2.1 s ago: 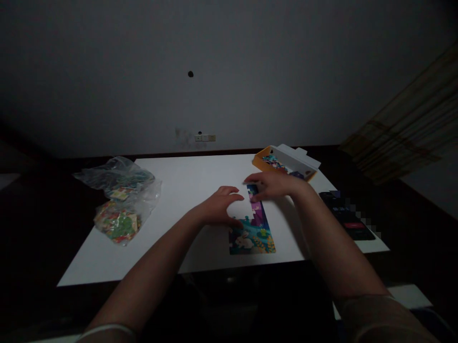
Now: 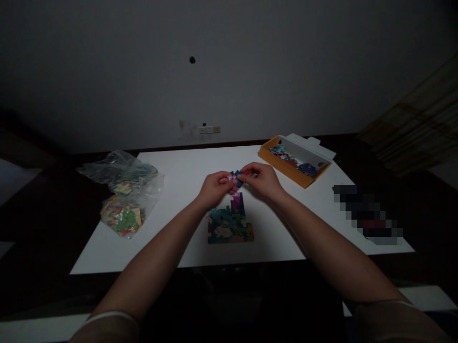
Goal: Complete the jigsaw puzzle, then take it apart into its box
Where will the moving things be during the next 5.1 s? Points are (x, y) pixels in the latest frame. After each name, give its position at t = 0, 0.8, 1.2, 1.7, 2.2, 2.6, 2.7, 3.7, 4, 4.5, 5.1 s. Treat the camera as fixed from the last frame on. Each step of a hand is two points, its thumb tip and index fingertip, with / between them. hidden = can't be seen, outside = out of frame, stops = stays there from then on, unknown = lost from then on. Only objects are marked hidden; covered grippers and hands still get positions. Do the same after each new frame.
purple and blue jigsaw pieces: (235, 179) (226, 175) (226, 175) (226, 175) (227, 176) (227, 175) (226, 174) (248, 170) (300, 150) (295, 156) (292, 156)
left hand: (240, 180)/(234, 178) (229, 174)/(223, 176) (229, 176)/(223, 177) (228, 176)/(224, 177) (228, 178)/(224, 178) (229, 174)/(224, 176) (228, 174)/(223, 175) (238, 184)/(233, 177) (236, 184)/(233, 181) stops
right hand: (235, 175)/(241, 172) (241, 222)/(231, 198) (242, 221)/(223, 196) (240, 207)/(225, 190) (246, 211)/(239, 203) (236, 210)/(232, 208) (234, 218)/(227, 210) (248, 170)/(245, 160) (299, 152)/(289, 143) (298, 158)/(288, 157) (296, 160)/(286, 156)

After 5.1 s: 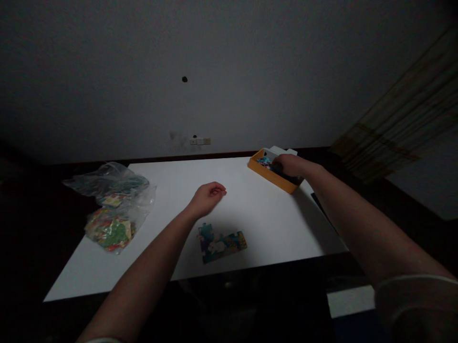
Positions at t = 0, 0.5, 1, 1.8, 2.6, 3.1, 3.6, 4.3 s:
teal jigsaw puzzle section: (221, 245) (221, 245) (221, 245) (221, 198) (223, 193) (223, 186) (226, 187) (241, 200)
left hand: (226, 193)/(225, 192) (227, 194)/(226, 193) (223, 192)/(225, 190) (219, 197)/(221, 190) (219, 188)/(220, 188) (220, 187)/(219, 183) (223, 184)/(217, 178) (225, 194)/(229, 190)
right hand: (281, 171)/(271, 167) (281, 168)/(276, 166) (232, 235)/(224, 220) (223, 211)/(214, 184) (225, 197)/(222, 192) (229, 185)/(228, 183) (230, 185)/(231, 180) (243, 206)/(235, 198)

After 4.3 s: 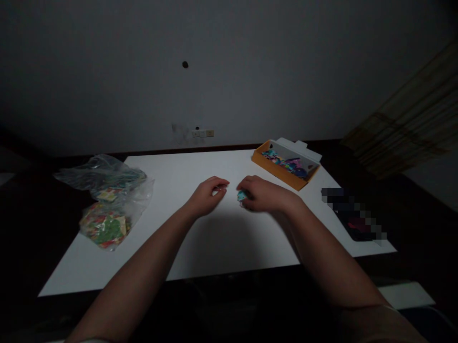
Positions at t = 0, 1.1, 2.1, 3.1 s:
teal jigsaw puzzle section: (243, 196) (270, 156) (274, 158) hidden
right hand: (245, 203)/(237, 194) (268, 156)/(262, 154) (309, 156)/(319, 153) (302, 169)/(302, 163)

